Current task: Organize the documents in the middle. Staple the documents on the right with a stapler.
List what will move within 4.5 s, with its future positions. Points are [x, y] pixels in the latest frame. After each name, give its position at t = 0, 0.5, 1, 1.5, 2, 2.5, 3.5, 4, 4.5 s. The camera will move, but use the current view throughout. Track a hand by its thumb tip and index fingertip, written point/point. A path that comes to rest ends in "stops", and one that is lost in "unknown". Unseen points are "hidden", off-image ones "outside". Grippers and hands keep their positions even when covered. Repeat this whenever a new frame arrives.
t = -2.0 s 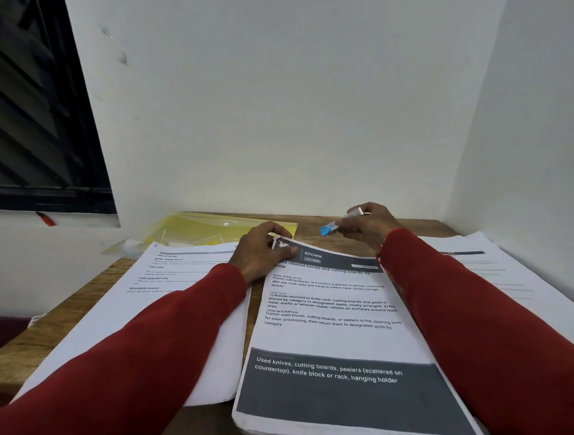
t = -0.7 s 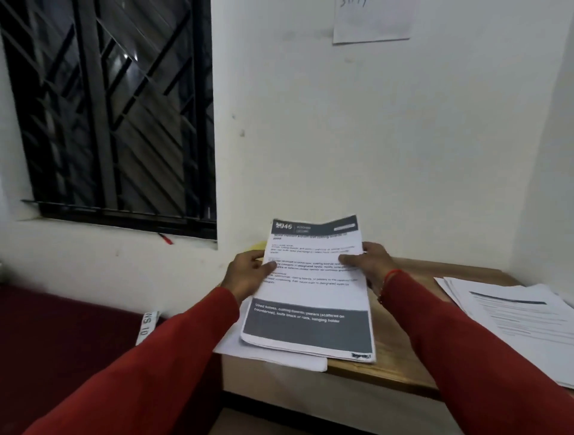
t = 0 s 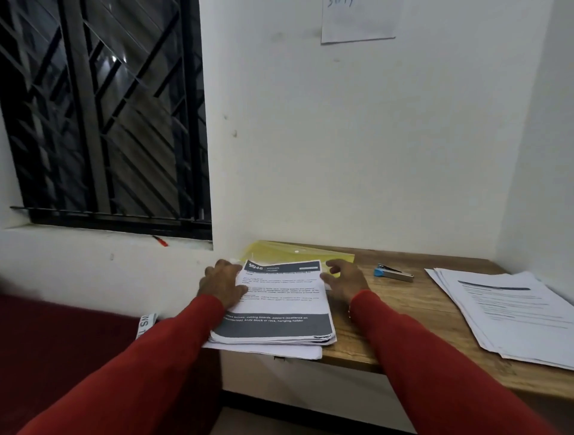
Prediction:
white document stack with thin dark header: [509, 309] [509, 309] [531, 316] [549, 317] [514, 316] [502, 301] [436, 240] [435, 234] [435, 241]
left hand: [247, 285]/[241, 268] [395, 282]/[387, 283] [476, 287]/[464, 293] [507, 307]/[471, 291] [472, 295]/[452, 291] [445, 292]/[430, 261] [379, 218]/[368, 211] [373, 222]/[363, 216] [372, 233]/[366, 233]
right hand: [322, 275]/[326, 266] [497, 278]/[512, 272] [525, 308]/[550, 311] [520, 312]/[545, 306] [499, 311]/[520, 299] [508, 301]/[514, 289] [454, 224]/[460, 207] [455, 229]/[461, 213] [454, 251]/[456, 237]

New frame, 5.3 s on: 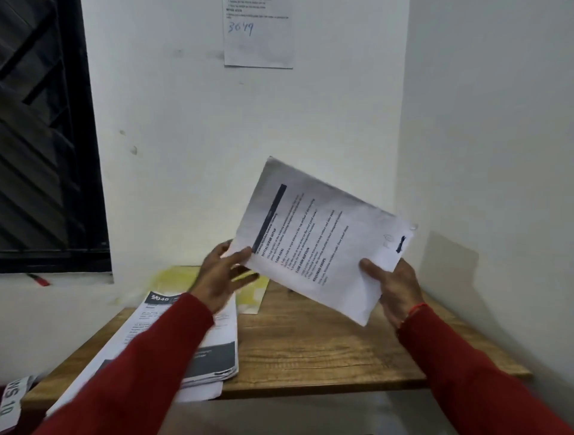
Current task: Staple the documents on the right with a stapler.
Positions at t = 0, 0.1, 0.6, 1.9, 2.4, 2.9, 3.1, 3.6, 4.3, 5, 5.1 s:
small blue and silver stapler: [302, 284] [302, 284] [302, 284] [302, 284] [302, 284] [302, 284] [302, 284] [300, 283] [301, 257] [288, 264] [286, 267]
white document stack with thin dark header: [321, 240] [326, 256] [327, 275] [309, 315] [315, 325] [313, 338] [315, 338] [309, 339] stops
left hand: [251, 254]/[247, 245] [255, 258]/[253, 248] [273, 286]/[274, 274] [264, 260]/[261, 257] [265, 282]/[264, 279] [267, 291]/[266, 288] [265, 292]/[264, 288] [267, 290]/[264, 286] [268, 284]/[266, 280] stops
right hand: [361, 265]/[367, 249] [370, 265]/[374, 248] [371, 284]/[376, 267] [321, 270]/[319, 269] [326, 276]/[327, 274] [331, 294]/[335, 290] [329, 282]/[331, 274] [297, 286]/[303, 286] [299, 261]/[306, 245] [288, 269]/[288, 251] [285, 271]/[284, 252]

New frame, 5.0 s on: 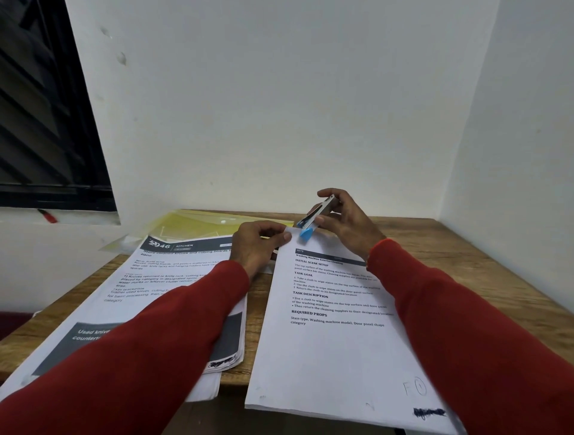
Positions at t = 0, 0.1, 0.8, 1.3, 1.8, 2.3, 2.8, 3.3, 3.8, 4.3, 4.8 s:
small blue and silver stapler: [317, 215] [314, 219] [314, 220] [332, 202] [342, 236] [335, 210] [313, 223] [313, 221] [316, 219] [356, 235] hidden
left hand: [289, 236]/[286, 230] [289, 236]/[286, 230] [292, 238]/[289, 229] [291, 239]/[288, 233] [291, 240]/[288, 234] [290, 240]/[288, 235] [291, 239]/[287, 232] [292, 240]/[287, 232] [292, 239]/[286, 230] [289, 239]/[284, 230] [283, 225]/[278, 215]
right hand: [316, 221]/[317, 197] [312, 224]/[312, 199] [312, 225]/[315, 210] [330, 204]/[345, 193] [347, 241]/[349, 231] [331, 212]/[344, 193] [312, 229]/[315, 213] [312, 226]/[315, 211] [311, 223]/[317, 212] [351, 237]/[371, 228] [374, 204]/[386, 209]

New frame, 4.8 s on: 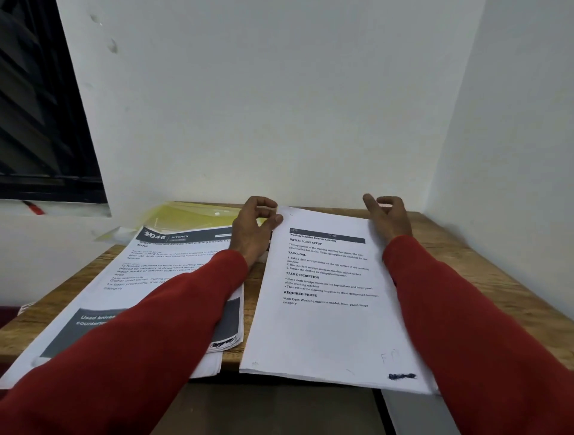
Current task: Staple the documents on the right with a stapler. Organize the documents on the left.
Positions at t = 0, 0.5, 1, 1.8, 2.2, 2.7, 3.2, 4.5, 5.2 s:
document stack with wide dark bands: [161, 279] [161, 279] [161, 279] [161, 279] [183, 300] [260, 218] [322, 209] hidden hidden
white document stack with thin dark header: [330, 285] [325, 269] [216, 228] [143, 292] [155, 293] [224, 203] [344, 191] [410, 277] [399, 274]
white document stack with plain text: [79, 298] [79, 298] [79, 298] [79, 298] [232, 354] [250, 331] hidden hidden hidden
yellow translucent plastic folder: [202, 220] [202, 220] [202, 220] [202, 220] [202, 220] [202, 220] [202, 220] [202, 220] [199, 241]
left hand: [277, 217]/[272, 207] [280, 216]/[274, 211] [180, 195]/[185, 188] [115, 271]/[86, 272] [136, 270]/[130, 260] [170, 176]/[177, 178] [274, 172]/[262, 161] [290, 221]/[291, 207] [279, 236]/[259, 244]
right hand: [363, 197]/[375, 202] [362, 230]/[364, 225] [285, 183]/[284, 179] [217, 254]/[242, 250] [219, 268]/[244, 239] [292, 187]/[297, 169] [380, 152]/[386, 136] [427, 250]/[431, 230] [441, 243]/[448, 250]

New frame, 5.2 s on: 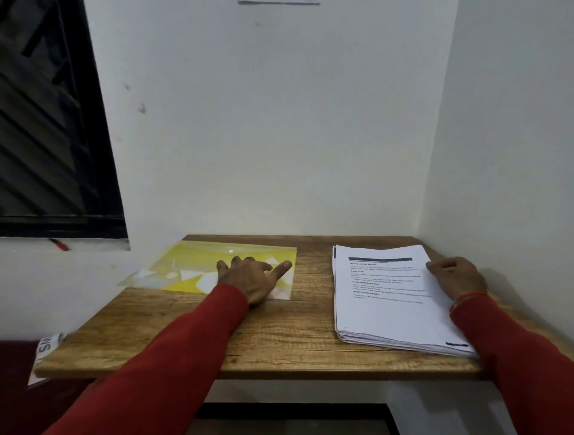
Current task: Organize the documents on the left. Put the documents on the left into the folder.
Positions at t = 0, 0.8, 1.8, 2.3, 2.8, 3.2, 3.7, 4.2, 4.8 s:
yellow translucent plastic folder: [215, 269] [218, 318] [229, 314] [229, 307] [235, 308] [217, 300] [210, 299] [198, 300] [207, 296]
left hand: [286, 262]/[268, 270] [256, 315]/[248, 283] [252, 269]/[250, 260] [271, 283]/[282, 276] [272, 284]/[270, 271] [249, 287]/[256, 276] [258, 272]/[252, 255] [257, 276]/[237, 259] [251, 267]/[253, 266]
right hand: [430, 264]/[436, 270] [301, 265]/[304, 264] [270, 270]/[277, 277] [306, 261]/[287, 263] [299, 293]/[289, 282] [275, 304]/[270, 293] [286, 264]/[284, 262] [348, 241]/[347, 242] [422, 286]/[437, 269]

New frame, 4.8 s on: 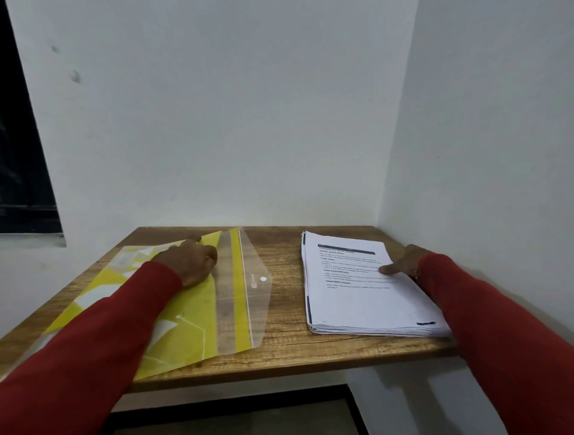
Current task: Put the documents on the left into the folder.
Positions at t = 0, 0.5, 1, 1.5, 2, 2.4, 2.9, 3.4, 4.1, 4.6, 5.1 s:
white document stack with thin dark header: [361, 280] [367, 275] [359, 238] [291, 237] [291, 270] [278, 283] [235, 276] [221, 275] [192, 296] [178, 295] [167, 286]
yellow translucent plastic folder: [166, 296] [164, 298] [158, 302] [161, 303] [154, 303] [154, 304] [154, 302] [156, 302] [187, 295] [182, 300] [174, 294]
left hand: [215, 260]/[217, 259] [223, 252]/[224, 243] [230, 277]/[213, 250] [217, 275]/[214, 245] [222, 268]/[213, 258] [215, 254]/[214, 244] [216, 253]/[217, 243] [212, 246]/[213, 238] [233, 247]/[235, 234] [257, 290]/[221, 271] [228, 310]/[212, 280]
right hand: [387, 272]/[399, 256] [384, 250]/[391, 244] [385, 217]/[386, 213] [320, 229]/[313, 231] [311, 244]/[307, 247] [306, 257]/[294, 252] [254, 247]/[250, 248] [251, 259]/[248, 260] [230, 269]/[229, 269] [269, 227]/[264, 233] [358, 263]/[377, 256]

